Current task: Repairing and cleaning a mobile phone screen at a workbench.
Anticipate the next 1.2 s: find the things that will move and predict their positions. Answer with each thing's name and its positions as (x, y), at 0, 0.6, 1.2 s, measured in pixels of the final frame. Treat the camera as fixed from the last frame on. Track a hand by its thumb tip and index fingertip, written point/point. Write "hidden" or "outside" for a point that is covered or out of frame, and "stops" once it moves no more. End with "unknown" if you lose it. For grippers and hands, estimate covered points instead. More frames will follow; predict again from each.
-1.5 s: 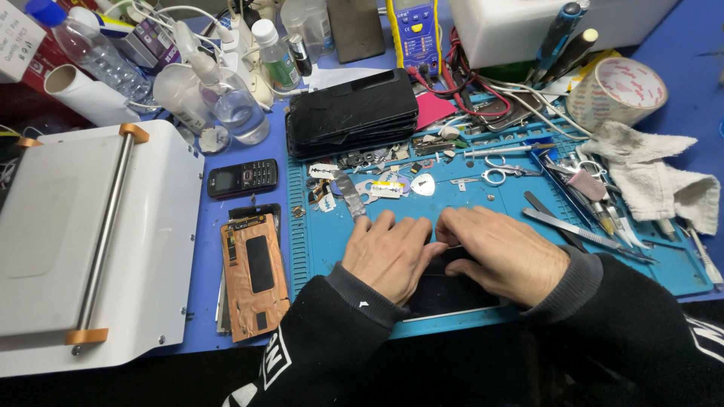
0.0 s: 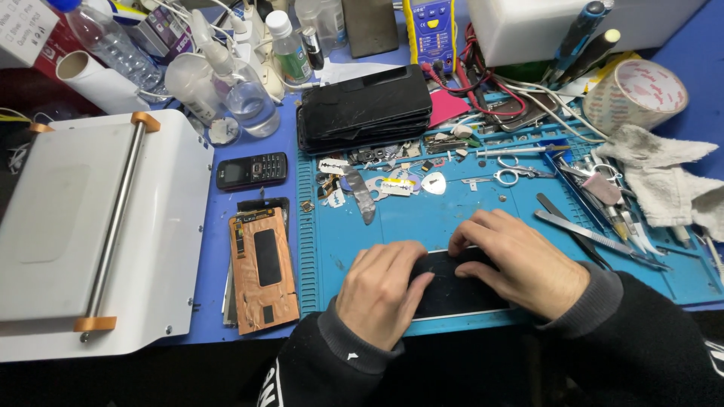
left hand: (423, 276)/(422, 255) (435, 268)/(418, 245) (408, 270)/(410, 250)

